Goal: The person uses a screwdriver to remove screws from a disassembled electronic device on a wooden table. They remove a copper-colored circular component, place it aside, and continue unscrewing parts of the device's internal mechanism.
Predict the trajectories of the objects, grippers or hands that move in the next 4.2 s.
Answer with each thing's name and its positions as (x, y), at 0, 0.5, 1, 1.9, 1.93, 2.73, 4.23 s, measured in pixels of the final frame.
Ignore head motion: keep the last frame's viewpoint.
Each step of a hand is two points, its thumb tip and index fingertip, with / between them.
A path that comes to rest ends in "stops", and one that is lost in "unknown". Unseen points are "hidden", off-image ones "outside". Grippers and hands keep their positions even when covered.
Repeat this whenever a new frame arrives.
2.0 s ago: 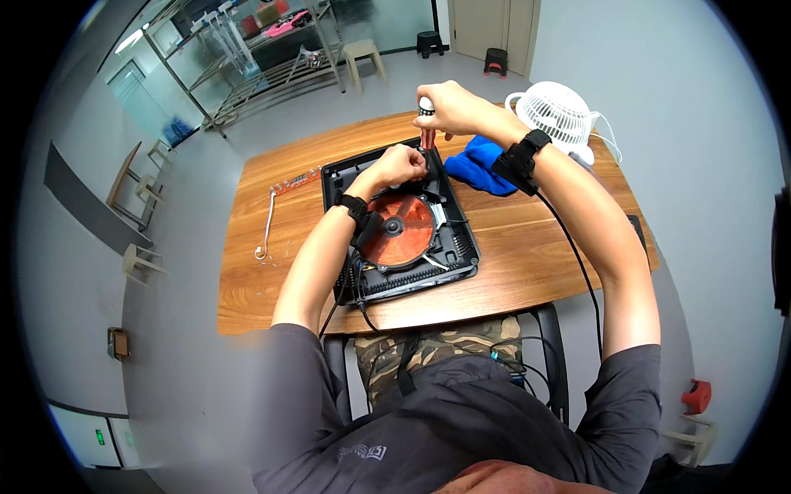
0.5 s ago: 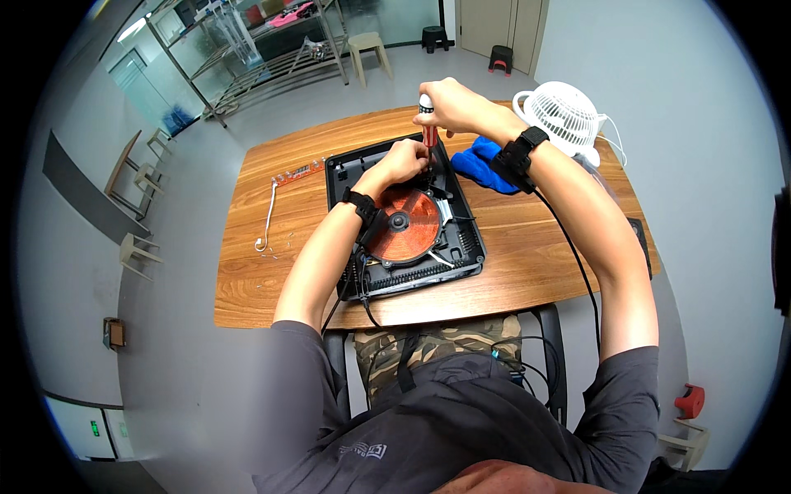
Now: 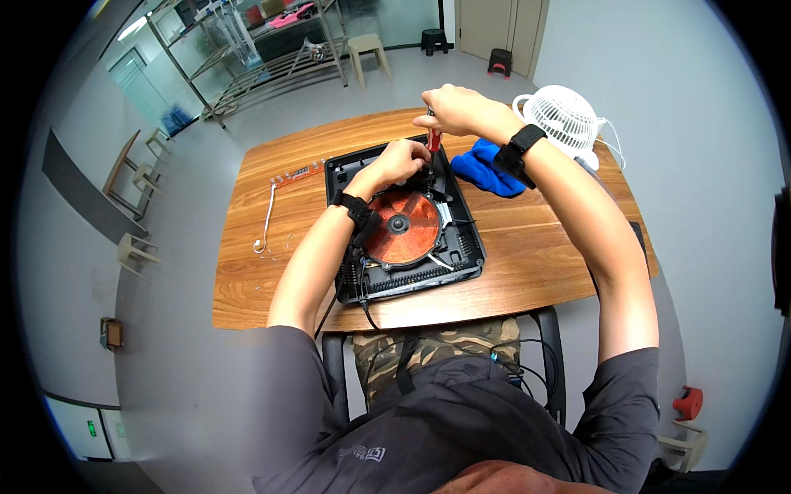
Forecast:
left hand: (423, 163)/(429, 159) (442, 151)/(430, 143) (442, 149)/(434, 138) (441, 144)/(434, 128) (443, 144)/(436, 127) (440, 142)/(433, 130) (446, 149)/(441, 134)

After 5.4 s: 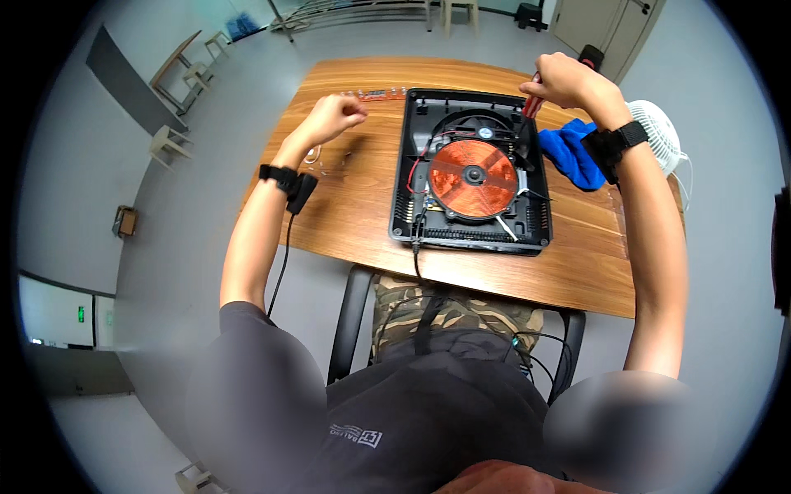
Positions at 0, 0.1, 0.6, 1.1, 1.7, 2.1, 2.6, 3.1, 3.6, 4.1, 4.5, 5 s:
red and white handled screwdriver: (534, 98) (530, 97) (524, 99) (524, 100) (524, 98) (499, 69) (481, 80) (480, 84) (463, 77) (459, 84) stops
left hand: (362, 119)/(362, 113) (328, 143)/(327, 138) (301, 176)/(301, 170) (310, 169)/(310, 167) (373, 131)/(370, 127) (435, 122)/(434, 119) (446, 128)/(440, 122) (448, 132)/(442, 125) (456, 125)/(449, 119) stops
right hand: (523, 85)/(546, 88) (519, 85)/(542, 87) (513, 84)/(534, 85) (515, 86)/(535, 88) (511, 87)/(536, 90) (492, 57)/(524, 54) (474, 68)/(507, 65) (469, 73)/(502, 67) (443, 69)/(480, 61) (440, 76)/(475, 67) stops

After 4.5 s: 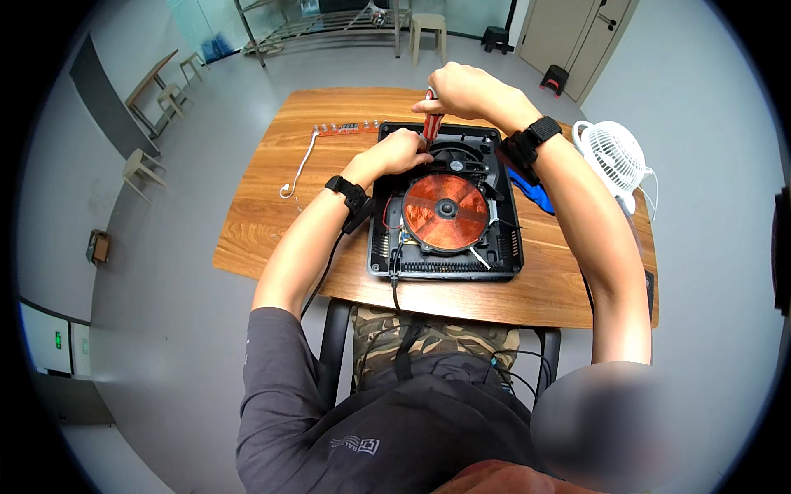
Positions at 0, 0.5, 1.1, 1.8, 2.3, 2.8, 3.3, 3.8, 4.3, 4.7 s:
left hand: (430, 160)/(419, 155) (430, 157)/(419, 155) (431, 149)/(423, 140) (440, 141)/(436, 126) (435, 142)/(434, 125) (432, 143)/(430, 129) (432, 146)/(424, 129) (439, 142)/(434, 126) (431, 142)/(430, 129) (440, 143)/(447, 121)
right hand: (413, 112)/(447, 102) (411, 113)/(451, 103) (418, 107)/(433, 91) (419, 109)/(448, 103) (414, 116)/(438, 108) (417, 120)/(436, 106) (421, 123)/(429, 108) (418, 117)/(438, 103) (422, 121)/(430, 102) (422, 119)/(457, 107)

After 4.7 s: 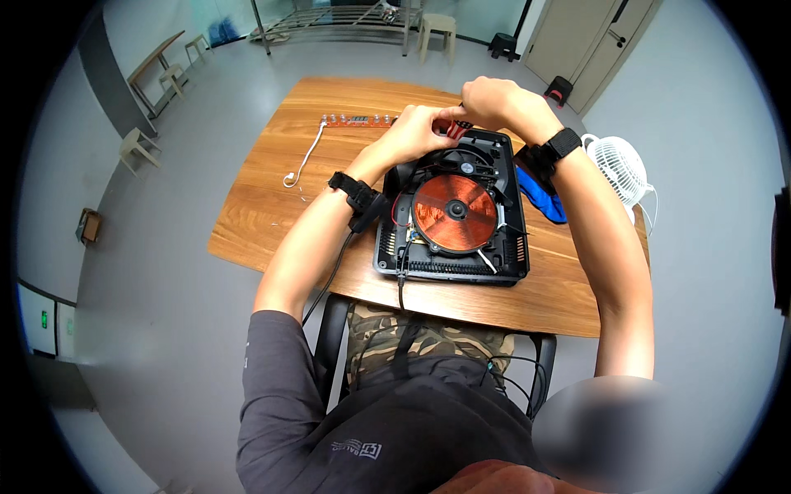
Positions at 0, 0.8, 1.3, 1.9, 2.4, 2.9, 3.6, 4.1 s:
left hand: (455, 144)/(463, 123) (453, 147)/(451, 126) (450, 145)/(448, 129) (453, 147)/(454, 130) (447, 146)/(444, 129) (451, 148)/(452, 128) (297, 184)/(298, 177) (301, 197)/(302, 189)
right hand: (441, 118)/(474, 110) (444, 116)/(468, 108) (440, 114)/(454, 105) (441, 122)/(464, 111) (436, 116)/(459, 107) (435, 117)/(462, 113) (436, 117)/(460, 110) (440, 119)/(456, 109)

